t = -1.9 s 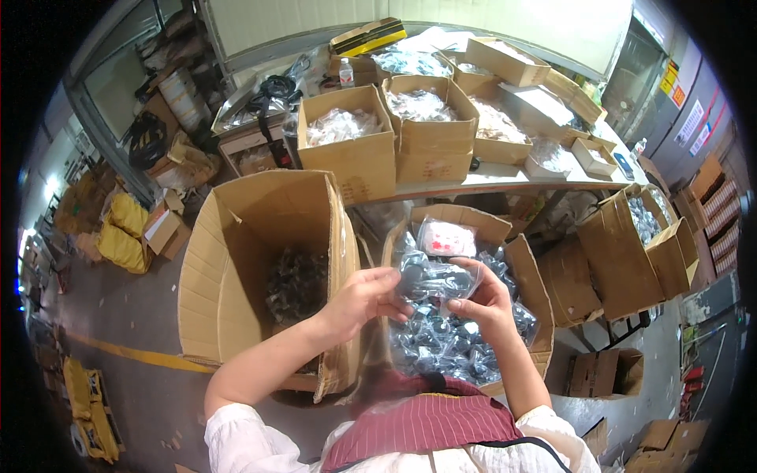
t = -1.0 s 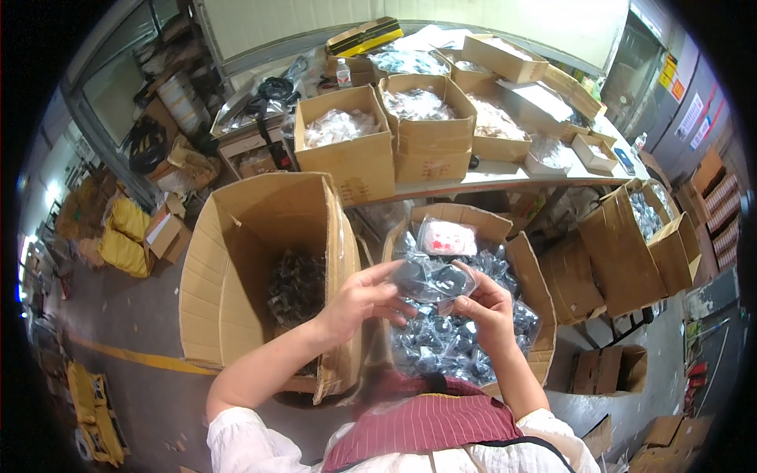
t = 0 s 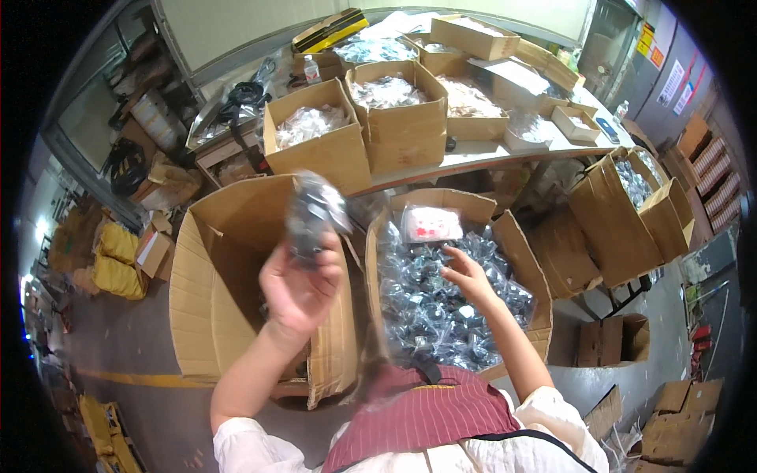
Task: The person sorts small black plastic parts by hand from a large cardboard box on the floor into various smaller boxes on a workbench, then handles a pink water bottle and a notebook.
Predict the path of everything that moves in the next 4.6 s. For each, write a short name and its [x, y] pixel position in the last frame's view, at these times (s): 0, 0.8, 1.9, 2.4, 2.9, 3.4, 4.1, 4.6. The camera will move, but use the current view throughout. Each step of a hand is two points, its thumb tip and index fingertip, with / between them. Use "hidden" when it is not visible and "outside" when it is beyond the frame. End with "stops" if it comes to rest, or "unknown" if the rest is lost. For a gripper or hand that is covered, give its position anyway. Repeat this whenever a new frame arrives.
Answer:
clear bag of black plastic parts: hidden [443, 276] [384, 277] [341, 239] hidden hidden hidden hidden
clear bag of black plastic parts: hidden hidden hidden hidden [477, 324] [418, 270] [407, 266] [398, 269]
left hand: [294, 242]/[330, 229] [377, 280]/[378, 268] [386, 293]/[388, 267] [319, 249]/[347, 232] [276, 225]/[315, 220] [388, 300]/[389, 270] [377, 284]/[387, 269] [381, 293]/[390, 273]
right hand: [446, 278]/[452, 248] [458, 268]/[470, 262] [417, 297]/[408, 268] [472, 334]/[474, 308] [480, 333]/[480, 309] [450, 266]/[440, 251] [436, 296]/[431, 236] [429, 301]/[424, 238]

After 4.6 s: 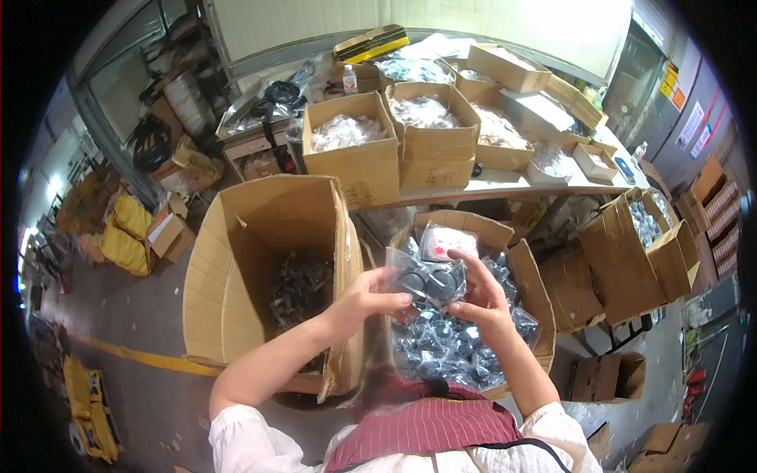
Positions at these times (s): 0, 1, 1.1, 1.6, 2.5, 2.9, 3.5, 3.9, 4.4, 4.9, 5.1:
clear bag of black plastic parts: [427, 278] [323, 199] [313, 190] hidden hidden hidden hidden hidden hidden hidden hidden
clear bag of black plastic parts: hidden hidden hidden [495, 300] [428, 279] [428, 287] [427, 295] [421, 294] [422, 279] [296, 212] [315, 237]
left hand: [410, 298]/[417, 281] [309, 239]/[340, 219] [306, 237]/[337, 212] [387, 279]/[398, 272] [414, 303]/[417, 269] [411, 307]/[415, 267] [408, 305]/[415, 265] [416, 314]/[424, 272] [401, 282]/[417, 283] [290, 218]/[327, 205] [309, 221]/[349, 214]
right hand: [453, 311]/[453, 253] [468, 296]/[476, 267] [483, 298]/[493, 274] [495, 315]/[497, 291] [463, 295]/[445, 261] [452, 311]/[457, 258] [440, 319]/[449, 284] [445, 296]/[445, 279] [447, 294]/[445, 281] [478, 354]/[493, 330] [484, 355]/[497, 332]

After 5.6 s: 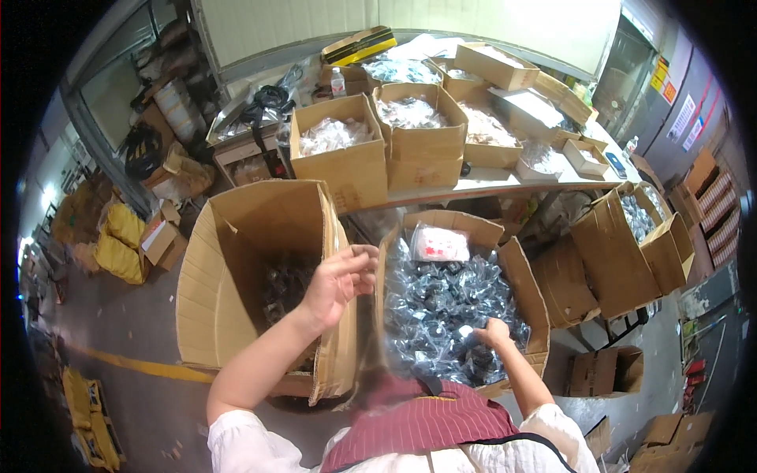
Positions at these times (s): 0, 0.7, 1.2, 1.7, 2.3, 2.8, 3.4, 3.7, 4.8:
clear bag of black plastic parts: [478, 333] [428, 282] [415, 272] [417, 266] [406, 282] [216, 279] hidden hidden hidden
clear bag of black plastic parts: hidden hidden hidden hidden hidden hidden [441, 277] [428, 288] [417, 288]
left hand: [365, 255]/[379, 255] [414, 310]/[408, 278] [386, 274]/[400, 266] [389, 289]/[394, 263] [367, 263]/[391, 263] [273, 226]/[288, 209] [393, 284]/[397, 273] [412, 319]/[417, 285] [391, 280]/[407, 280]
right hand: [474, 332]/[488, 329] [436, 270]/[432, 256] [460, 262]/[438, 253] [459, 263]/[439, 263] [459, 278]/[441, 257] [501, 339]/[517, 317] [468, 282]/[465, 258] [447, 278]/[448, 261] [435, 295]/[431, 257]

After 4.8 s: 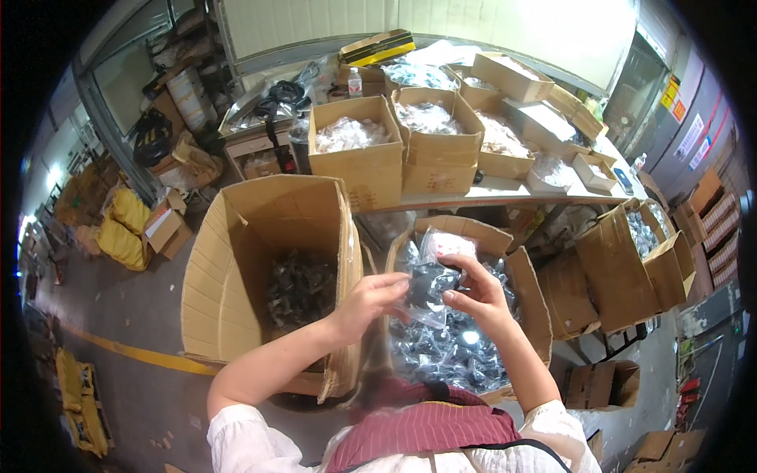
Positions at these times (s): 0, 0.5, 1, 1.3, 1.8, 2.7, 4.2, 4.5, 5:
clear bag of black plastic parts: [429, 291] [433, 284] [428, 288] [412, 278] [427, 291] [437, 283] [431, 308] [429, 296] [415, 283]
left hand: [405, 282]/[420, 282] [401, 277]/[413, 278] [403, 283]/[407, 282] [373, 254]/[383, 259] [414, 280]/[416, 281] [433, 277]/[431, 286] [414, 292]/[423, 288] [416, 288]/[425, 282] [396, 269]/[410, 272]
right hand: [447, 298]/[445, 261] [453, 289]/[452, 266] [451, 291]/[447, 268] [474, 282]/[466, 267] [439, 309]/[430, 287] [457, 308]/[448, 271] [433, 331]/[442, 283] [430, 318]/[438, 271] [438, 309]/[441, 268]

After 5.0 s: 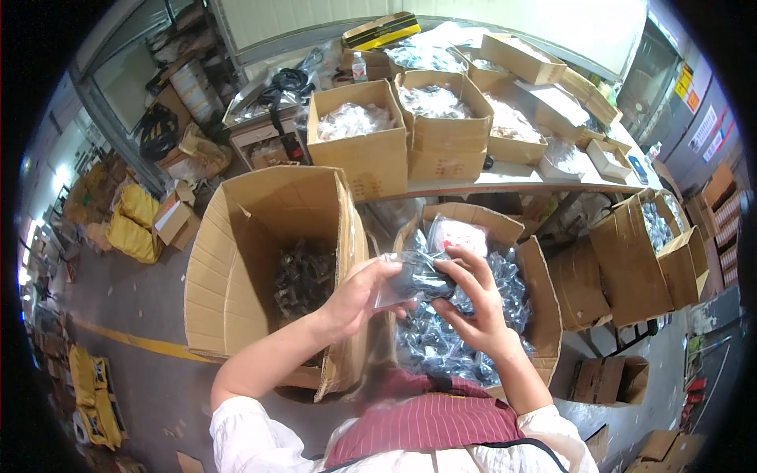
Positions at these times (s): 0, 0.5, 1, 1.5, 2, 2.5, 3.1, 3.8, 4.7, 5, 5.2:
clear bag of black plastic parts: [415, 279] [416, 301] [432, 274] [419, 279] [420, 271] [431, 258] [427, 272] [433, 265] [432, 276] stops
left hand: [395, 264]/[411, 267] [393, 285]/[417, 281] [426, 294]/[436, 276] [417, 289]/[421, 268] [409, 283]/[419, 283] [412, 280]/[423, 270] [418, 293]/[426, 286] [412, 295]/[426, 254] [407, 272]/[422, 262] stops
right hand: [439, 307]/[442, 265] [435, 324]/[440, 287] [444, 290]/[446, 272] [427, 314]/[438, 278] [417, 298]/[434, 269] [442, 285]/[445, 259] [429, 308]/[433, 281] [451, 296]/[455, 276] [460, 301]/[449, 285] [458, 303]/[444, 286] [458, 304]/[442, 288]

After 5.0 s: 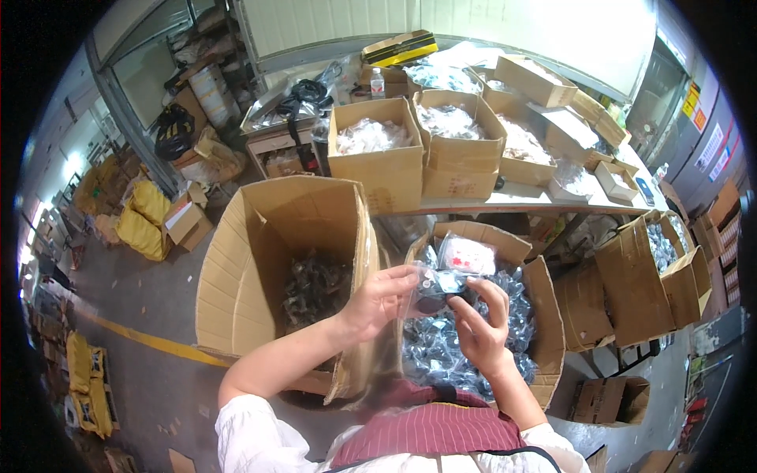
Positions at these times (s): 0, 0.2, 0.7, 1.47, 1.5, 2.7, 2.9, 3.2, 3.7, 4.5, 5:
clear bag of black plastic parts: [439, 290] [440, 292] [437, 289] [442, 295] [442, 295] [454, 368] [489, 399] [571, 424] [613, 398] [589, 238] [538, 203]
left hand: [413, 279]/[429, 273] [415, 282]/[430, 277] [415, 287]/[431, 274] [421, 291]/[438, 279] [422, 292]/[438, 280] [442, 349]/[445, 345] [492, 383]/[492, 377] [577, 406]/[577, 401] [625, 389]/[611, 397] [589, 247]/[592, 255] [536, 224]/[515, 210]
right hand: [466, 316]/[454, 299] [467, 317]/[452, 301] [450, 315]/[454, 290] [446, 319]/[469, 294] [447, 319]/[469, 295] [461, 376]/[471, 343] [509, 397]/[509, 385] [577, 423]/[575, 422] [611, 396]/[608, 395] [596, 232]/[598, 230] [546, 189]/[543, 187]

